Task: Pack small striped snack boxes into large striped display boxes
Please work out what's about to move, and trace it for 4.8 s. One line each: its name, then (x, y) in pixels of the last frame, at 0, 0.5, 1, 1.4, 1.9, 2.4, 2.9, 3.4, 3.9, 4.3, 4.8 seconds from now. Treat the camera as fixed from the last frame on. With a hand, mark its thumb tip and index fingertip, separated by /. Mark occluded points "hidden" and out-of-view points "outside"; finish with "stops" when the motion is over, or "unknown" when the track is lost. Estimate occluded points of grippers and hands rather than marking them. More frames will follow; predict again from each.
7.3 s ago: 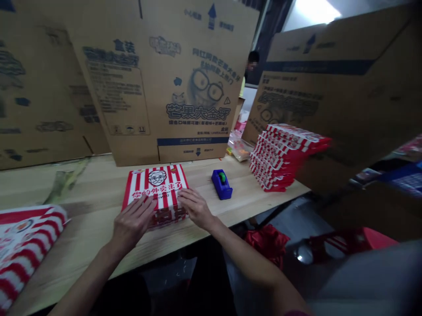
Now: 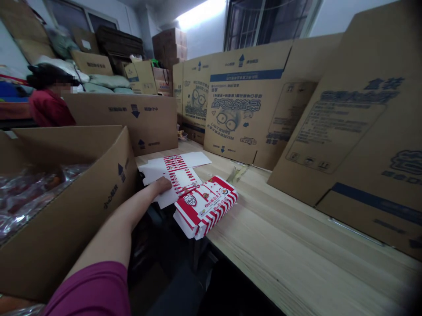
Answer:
large striped display box: (175, 170) (184, 165) (197, 158) (305, 158) hidden hidden outside outside outside outside outside

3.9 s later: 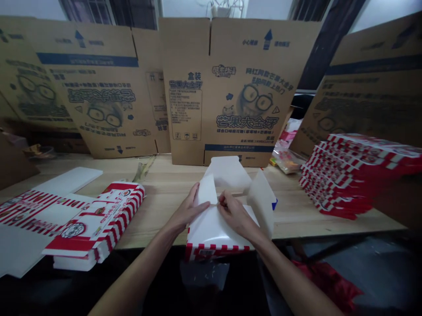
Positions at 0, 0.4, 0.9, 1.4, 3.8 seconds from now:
large striped display box: (223, 218) (225, 219) (224, 217) (221, 222) (216, 172)
left hand: (208, 200)/(198, 181) (207, 209)/(203, 185) (206, 208)/(203, 188) (204, 208)/(202, 189) (200, 205)/(188, 162)
right hand: (221, 205)/(220, 203) (225, 217)/(220, 216) (283, 199)/(290, 189) (236, 210)/(241, 180) (248, 201)/(255, 164)

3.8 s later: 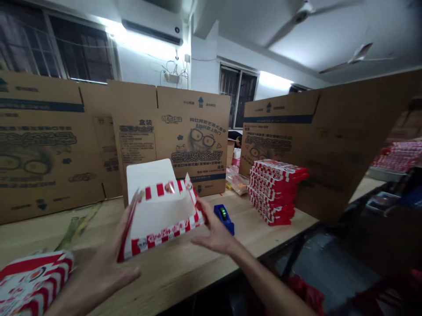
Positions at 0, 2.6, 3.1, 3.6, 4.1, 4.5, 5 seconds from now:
bunch of small striped snack boxes: (278, 172) (276, 173) (277, 179) (230, 258) (162, 273) (162, 272) (152, 276)
left hand: (141, 260)/(129, 210) (268, 175)/(269, 178) (279, 196)/(266, 187) (195, 266)/(199, 248) outside/(133, 267) (139, 305)/(129, 262) (139, 309)/(127, 264)
right hand: (191, 239)/(197, 198) (299, 168)/(292, 177) (300, 179)/(293, 178) unknown

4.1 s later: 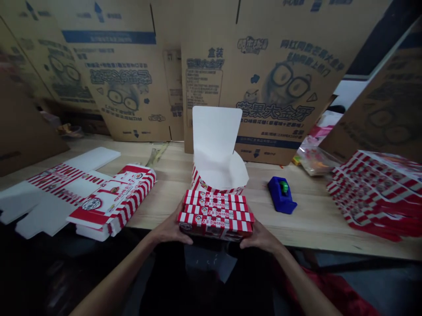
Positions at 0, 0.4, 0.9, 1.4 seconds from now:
bunch of small striped snack boxes: (216, 213) (216, 213) (208, 212) (215, 187)
left hand: (193, 240)/(193, 198) (198, 225)/(190, 193) (197, 227)/(189, 194) (178, 188)/(177, 168)
right hand: (241, 244)/(235, 203) (242, 244)/(241, 198) (224, 239)/(214, 194) (242, 211)/(234, 162)

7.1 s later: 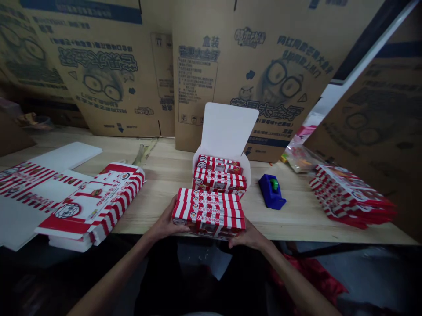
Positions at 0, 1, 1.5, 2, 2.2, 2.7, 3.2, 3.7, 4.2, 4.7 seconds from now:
bunch of small striped snack boxes: (220, 175) (220, 175) (221, 177) (222, 178) (222, 180) (222, 182) (222, 180) (220, 177) (220, 176) (231, 175)
bunch of small striped snack boxes: (209, 213) (198, 212) (251, 224) (332, 134) (306, 97) (214, 125) (212, 132) (214, 135) (219, 147) (232, 153)
right hand: (233, 246)/(230, 202) (215, 233)/(203, 197) (268, 257)/(251, 205) (299, 179)/(302, 139) (255, 151)/(256, 119) (232, 141)/(218, 131) (234, 147)/(222, 134) (232, 155)/(219, 135) (218, 163)/(214, 152) (246, 151)/(238, 143)

